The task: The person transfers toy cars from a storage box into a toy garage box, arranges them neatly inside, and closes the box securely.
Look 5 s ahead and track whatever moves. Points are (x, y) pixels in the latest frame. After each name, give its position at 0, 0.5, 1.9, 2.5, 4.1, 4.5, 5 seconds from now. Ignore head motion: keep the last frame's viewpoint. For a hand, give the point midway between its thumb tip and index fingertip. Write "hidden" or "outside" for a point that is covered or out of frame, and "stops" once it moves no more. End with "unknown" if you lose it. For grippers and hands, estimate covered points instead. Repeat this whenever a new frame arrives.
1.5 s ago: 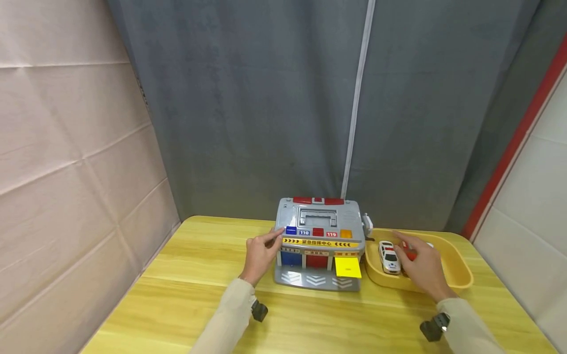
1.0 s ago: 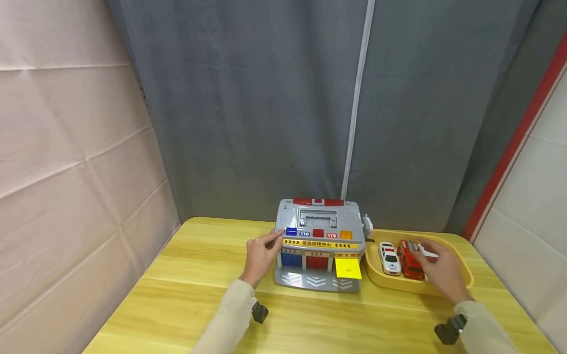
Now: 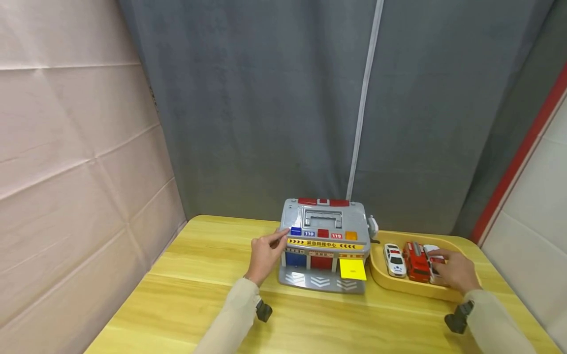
white toy ambulance: (434, 261) (435, 261) (435, 263) (439, 268) (424, 257) (412, 261) (400, 268)
right hand: (435, 261) (433, 265) (433, 262) (434, 261) (424, 248) (411, 256) (400, 263)

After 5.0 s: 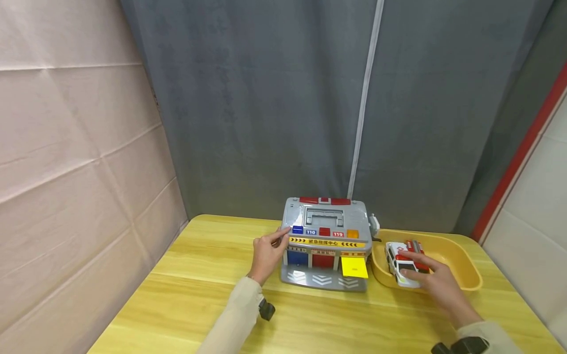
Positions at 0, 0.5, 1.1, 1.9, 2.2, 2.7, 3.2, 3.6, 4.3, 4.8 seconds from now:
white toy ambulance: (402, 265) (392, 270) (383, 280) (368, 293) (358, 291) (354, 286) (353, 286) (349, 283) hidden hidden
right hand: (402, 261) (391, 270) (382, 280) (371, 290) (362, 288) (355, 276) (353, 279) (354, 279) (356, 276) (362, 275)

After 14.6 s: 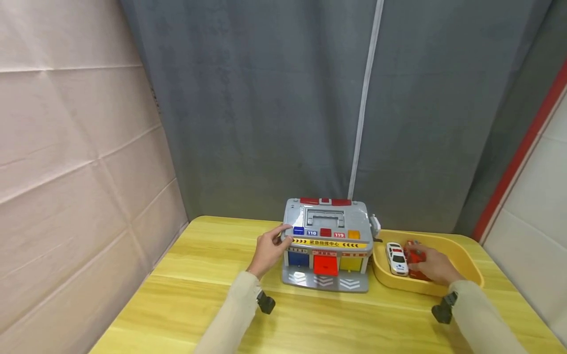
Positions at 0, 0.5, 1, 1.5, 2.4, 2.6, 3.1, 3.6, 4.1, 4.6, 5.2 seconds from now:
red toy fire truck: (415, 260) (417, 261) (416, 260) (417, 257) (420, 250) (419, 249) (413, 250) (406, 252) (403, 257) (396, 264) (382, 284)
right hand: (411, 258) (409, 254) (415, 247) unknown

